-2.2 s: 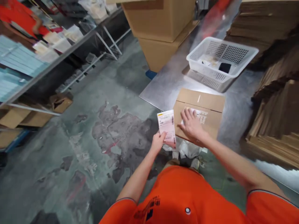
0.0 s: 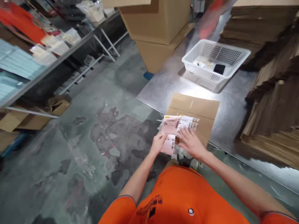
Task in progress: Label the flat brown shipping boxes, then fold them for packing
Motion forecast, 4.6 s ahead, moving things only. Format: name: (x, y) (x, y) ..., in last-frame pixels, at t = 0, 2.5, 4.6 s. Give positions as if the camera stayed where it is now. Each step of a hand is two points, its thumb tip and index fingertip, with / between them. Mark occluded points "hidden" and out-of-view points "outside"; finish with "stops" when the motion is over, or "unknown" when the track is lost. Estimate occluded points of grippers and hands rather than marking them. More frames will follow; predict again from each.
strip of shipping labels: (170, 133) outside hidden
left hand: (166, 133)/(167, 134) outside unknown

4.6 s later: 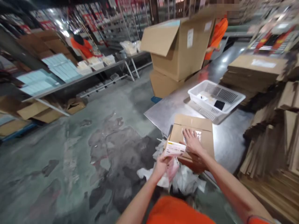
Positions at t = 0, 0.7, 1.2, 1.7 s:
strip of shipping labels: hidden (202, 168) (228, 195) (199, 182)
flat brown shipping box: (192, 137) (261, 134) outside outside
right hand: (183, 142)/(184, 134) outside (287, 219)/(280, 174) (201, 174)/(203, 178)

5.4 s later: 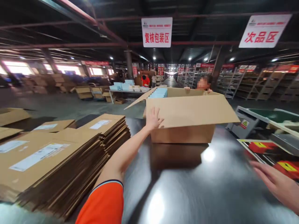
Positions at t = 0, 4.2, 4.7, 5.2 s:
large open cardboard carton: (185, 117) (159, 129) (159, 129) (185, 131)
left hand: (162, 118)/(157, 107) outside outside (166, 212)/(162, 208)
right hand: (253, 171)/(249, 166) outside outside (221, 120)/(215, 116)

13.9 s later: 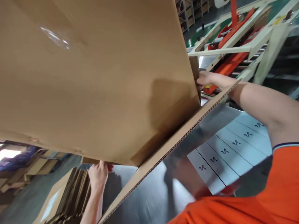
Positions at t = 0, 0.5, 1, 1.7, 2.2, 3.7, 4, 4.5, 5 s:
large open cardboard carton: (107, 84) (63, 89) outside (51, 119) stops
light blue product box: hidden hidden hidden (186, 126) (184, 126) (201, 116) (204, 120) stops
right hand: (195, 83)/(191, 86) (176, 51)/(177, 52) (118, 1)/(125, 16) (186, 102)/(188, 104) (190, 118)/(191, 120) (199, 118)/(206, 108) (201, 120)/(204, 113) (215, 117)/(212, 111) (205, 117)/(205, 116)

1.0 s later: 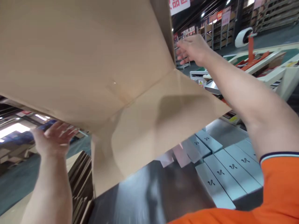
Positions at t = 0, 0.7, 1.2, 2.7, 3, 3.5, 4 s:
large open cardboard carton: (98, 78) (117, 99) stops
light blue product box: hidden (196, 135) (194, 135) (212, 130) (214, 133) stops
left hand: (39, 133)/(67, 126) (149, 169)/(152, 170) (173, 155)/(164, 150) (194, 161)/(195, 158) (166, 158)/(162, 156) (165, 164)/(162, 164) (170, 163)/(168, 167)
right hand: (177, 41)/(176, 47) (200, 113)/(201, 116) (201, 129)/(201, 131) (209, 131)/(216, 123) (211, 133)/(214, 128) (226, 132)/(222, 127) (215, 131)/(215, 131)

